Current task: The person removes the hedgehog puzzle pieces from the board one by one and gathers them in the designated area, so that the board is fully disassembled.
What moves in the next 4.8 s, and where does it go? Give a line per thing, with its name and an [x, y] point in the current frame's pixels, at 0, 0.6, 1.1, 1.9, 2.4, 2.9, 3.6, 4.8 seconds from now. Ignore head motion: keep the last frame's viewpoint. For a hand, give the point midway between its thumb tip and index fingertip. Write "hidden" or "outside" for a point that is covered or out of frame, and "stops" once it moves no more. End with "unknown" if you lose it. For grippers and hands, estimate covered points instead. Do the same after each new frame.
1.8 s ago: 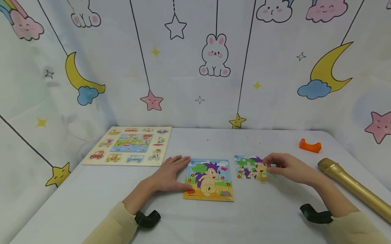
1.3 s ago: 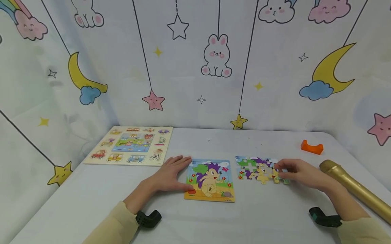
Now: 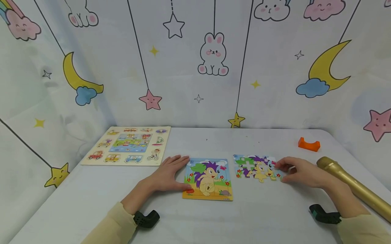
corner puzzle piece with red apples: [192, 189] [192, 189] [192, 189] [192, 189] [191, 188] [192, 187] [235, 178] [246, 187]
right hand: [280, 175] [275, 170] [229, 167] [196, 185] [195, 184] [194, 178] [236, 169] [248, 186]

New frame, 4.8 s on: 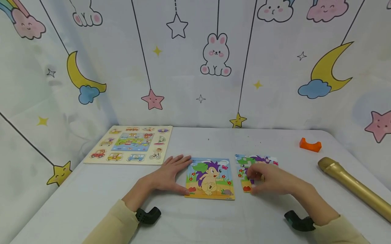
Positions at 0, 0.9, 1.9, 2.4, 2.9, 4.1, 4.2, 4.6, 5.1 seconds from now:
puzzle piece with hedgehog belly and feet: [210, 188] [210, 188] [210, 188] [210, 188] [209, 186] [263, 184] [265, 186] stops
right hand: [249, 186] [247, 188] [226, 179] [214, 187] [214, 185] [267, 179] [270, 182] [270, 185] [270, 192]

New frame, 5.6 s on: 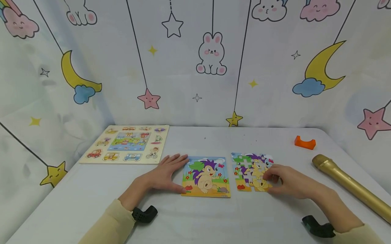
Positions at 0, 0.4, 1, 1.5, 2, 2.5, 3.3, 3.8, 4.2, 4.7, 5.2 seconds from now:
corner puzzle piece with gray stone: [221, 188] [221, 188] [221, 188] [221, 188] [221, 188] [221, 188] [222, 186] [220, 185] [260, 183] [277, 188] [279, 187]
right hand: [267, 188] [267, 189] [260, 179] [224, 175] [218, 182] [219, 184] [218, 181] [219, 176] [250, 171] [279, 179] [282, 181]

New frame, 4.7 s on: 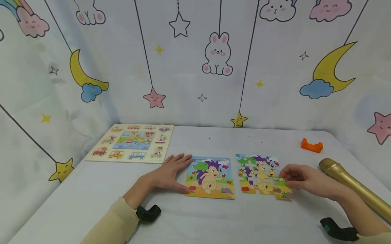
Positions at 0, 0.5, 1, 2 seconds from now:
right hand: [284, 182] [288, 184] [288, 191] [288, 193]

